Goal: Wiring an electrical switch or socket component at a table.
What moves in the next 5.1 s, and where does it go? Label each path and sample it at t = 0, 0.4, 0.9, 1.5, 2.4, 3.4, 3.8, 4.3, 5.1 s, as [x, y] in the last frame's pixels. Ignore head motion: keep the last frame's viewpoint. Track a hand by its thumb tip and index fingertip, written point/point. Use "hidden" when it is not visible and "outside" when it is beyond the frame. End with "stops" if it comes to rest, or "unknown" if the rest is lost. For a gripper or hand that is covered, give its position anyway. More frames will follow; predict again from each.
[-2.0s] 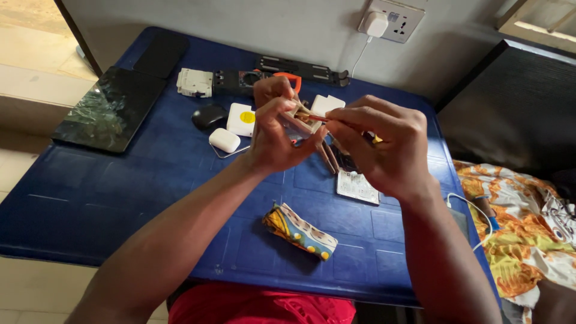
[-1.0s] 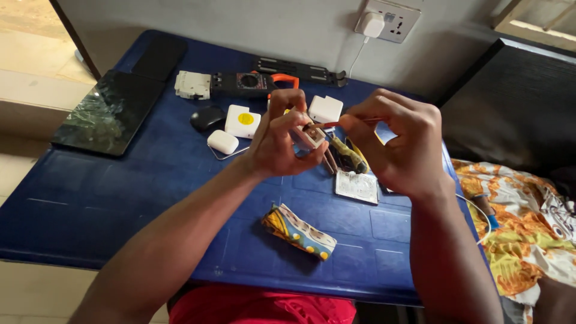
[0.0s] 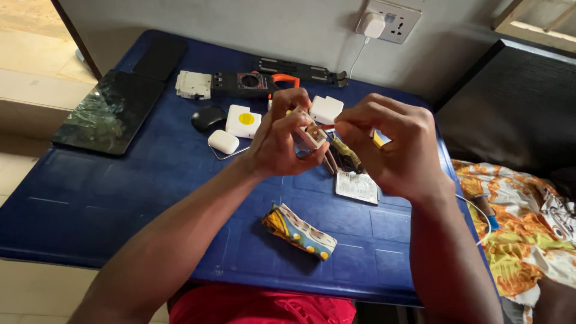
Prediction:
white circuit breaker: [310, 131] [309, 131] [311, 132] [312, 133] [311, 134] [308, 136] [298, 122] [322, 121] [324, 119]
thin red paintbrush: [333, 127] [334, 125] [331, 129] [333, 131] [330, 129] [336, 131] [348, 112] [349, 107] [341, 118]
left hand: [327, 144]/[309, 118] [326, 145]/[309, 118] [326, 145]/[315, 117] [324, 144]/[315, 117] [325, 146]/[314, 117] [326, 148]/[310, 122] [287, 98]/[300, 87] [313, 136]/[310, 77] [317, 149]/[322, 89]
right hand: [340, 129]/[341, 124] [341, 127]/[342, 124] [342, 128]/[347, 129] [341, 128]/[346, 130] [337, 124]/[343, 123] [345, 122]/[347, 126] [361, 106]/[357, 112] [362, 100]/[362, 93] [354, 115]/[352, 114]

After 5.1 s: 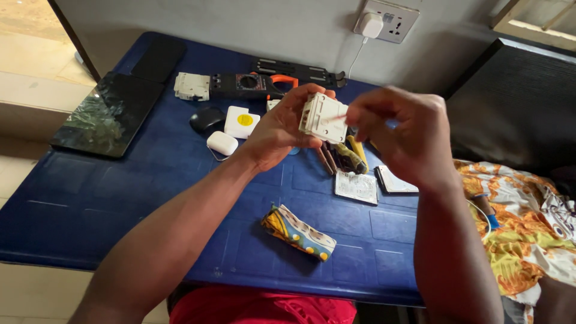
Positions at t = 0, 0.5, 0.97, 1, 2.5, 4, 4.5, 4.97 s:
thin red paintbrush: [340, 117] [341, 108] [336, 123] [336, 115] [339, 132] [346, 128] [347, 121] [340, 122]
left hand: [317, 148]/[322, 89] [317, 148]/[324, 90] [317, 149]/[324, 91] [318, 149]/[325, 90] [310, 145]/[319, 87] [303, 132]/[315, 74] [305, 135]/[315, 77] [306, 140]/[317, 79]
right hand: [353, 114]/[352, 113] [354, 111]/[351, 108] [351, 119]/[347, 115] [350, 119]/[346, 115] [356, 124]/[352, 118] [356, 128]/[353, 121] [356, 120]/[358, 114] [354, 119]/[349, 113]

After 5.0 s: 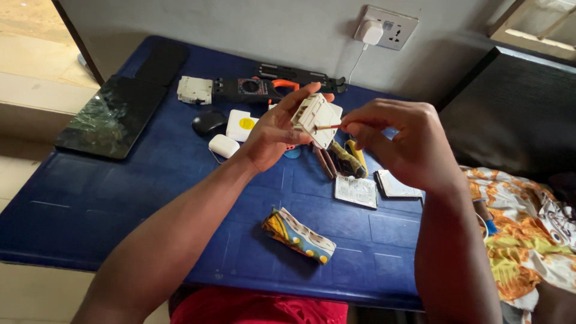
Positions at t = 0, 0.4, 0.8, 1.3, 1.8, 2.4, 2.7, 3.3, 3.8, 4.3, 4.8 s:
thin red paintbrush: [339, 126] [338, 118] [335, 125] [347, 114] [345, 112] stops
left hand: [306, 143]/[317, 83] [307, 145]/[318, 86] [310, 146]/[321, 88] [317, 152]/[321, 92] [315, 139]/[323, 97] [315, 134]/[323, 98] stops
right hand: [353, 124]/[349, 118] [353, 124]/[346, 117] [354, 133]/[345, 123] [362, 110]/[363, 108] [357, 116]/[358, 109] [350, 118]/[351, 112] [348, 119]/[350, 113] [346, 121]/[348, 114] [342, 123]/[345, 115] [343, 123]/[346, 115] [347, 122]/[349, 114]

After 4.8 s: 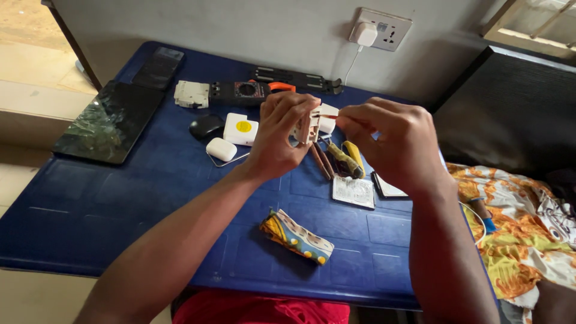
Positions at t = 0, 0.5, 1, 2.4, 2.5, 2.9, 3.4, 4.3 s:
white circuit breaker: [309, 126] [309, 126] [309, 126] [304, 118] [298, 120] [304, 139] [310, 150] [312, 151]
left hand: [310, 136]/[317, 102] [309, 137]/[317, 103] [310, 136]/[317, 102] [317, 137]/[301, 84] [306, 123]/[296, 84] [300, 135]/[315, 113] [319, 140]/[323, 137] [323, 132]/[330, 137]
right hand: [341, 123]/[343, 116] [342, 120]/[345, 114] [336, 124]/[338, 117] [352, 107]/[362, 111] [354, 105]/[363, 110] [345, 105]/[355, 119] [346, 103]/[352, 117] [351, 100]/[357, 117]

